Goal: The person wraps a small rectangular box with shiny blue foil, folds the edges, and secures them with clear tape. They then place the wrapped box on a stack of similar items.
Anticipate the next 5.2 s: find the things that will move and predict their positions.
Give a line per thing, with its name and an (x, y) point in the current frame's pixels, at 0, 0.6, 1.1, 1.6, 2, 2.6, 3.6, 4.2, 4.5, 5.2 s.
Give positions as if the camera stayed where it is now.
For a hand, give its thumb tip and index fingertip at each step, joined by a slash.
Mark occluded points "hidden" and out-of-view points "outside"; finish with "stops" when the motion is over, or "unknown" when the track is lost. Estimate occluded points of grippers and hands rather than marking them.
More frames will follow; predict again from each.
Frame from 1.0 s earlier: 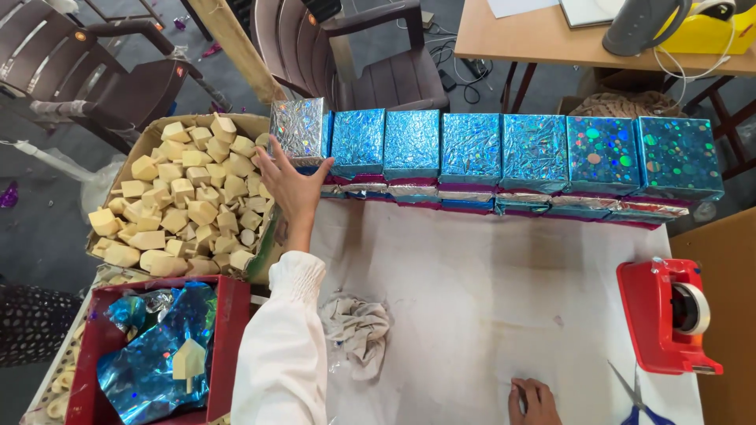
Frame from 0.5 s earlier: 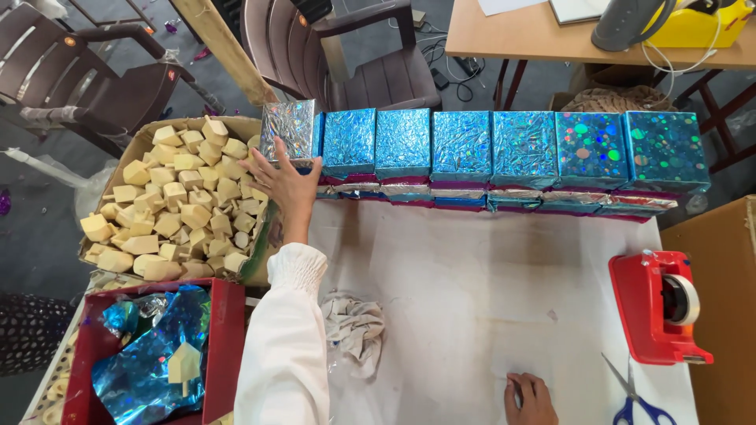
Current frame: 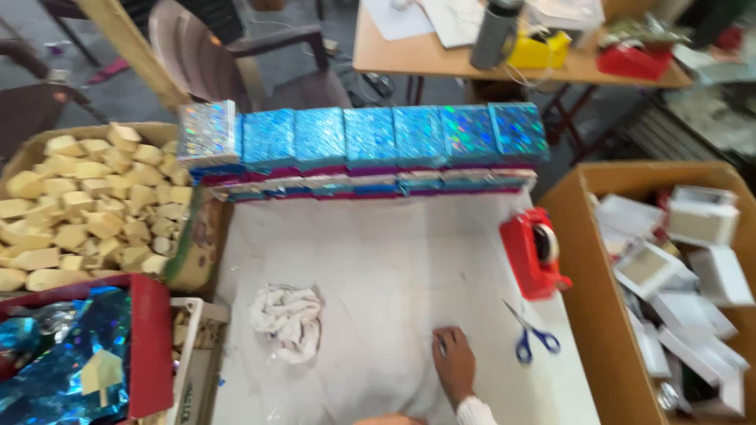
crumpled off-white cloth: (287, 321) (280, 316) (427, 385) (453, 387) (468, 366) (462, 363) (418, 359) stops
small pinkish foil scraps: hidden hidden (284, 354) (284, 354) (284, 354) (284, 354) (284, 354) (255, 366) (293, 333) (325, 349)
small silvery scrap: hidden hidden (321, 377) (338, 373) hidden hidden hidden hidden hidden hidden
left hand: (416, 396)/(402, 356) (314, 357)/(310, 346) outside/(445, 408) (343, 370)/(343, 361) outside outside (299, 371)/(299, 363) (264, 371)/(263, 360) (278, 343)/(278, 335) (261, 343)/(261, 334)
right hand: (435, 338)/(436, 334) (474, 338)/(473, 333) (453, 373)/(433, 371) (461, 369)/(459, 356) (474, 353)/(478, 340) (470, 347)/(471, 332) (347, 364)/(343, 360) (335, 288)/(336, 282) (297, 326)/(301, 319) (322, 347)/(322, 340)

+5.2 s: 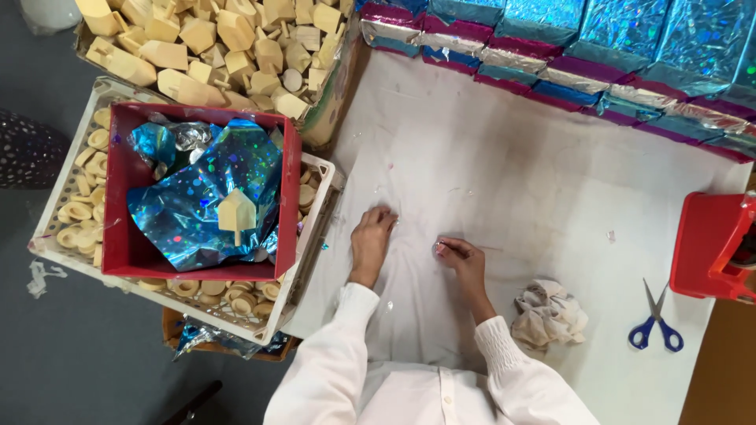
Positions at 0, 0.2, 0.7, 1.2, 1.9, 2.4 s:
small pinkish foil scraps: (439, 248) (444, 249) (443, 250) (424, 283) (457, 276) (420, 300)
left hand: (391, 221)/(394, 213) (388, 229)/(388, 225) (351, 224)/(349, 223) (417, 281)/(401, 260) (372, 297)/(365, 290) (414, 308)/(412, 300)
right hand: (441, 247)/(441, 240) (445, 248)/(445, 239) (447, 250)/(446, 239) (427, 283)/(422, 271) (464, 271)/(463, 265) (430, 302)/(421, 289)

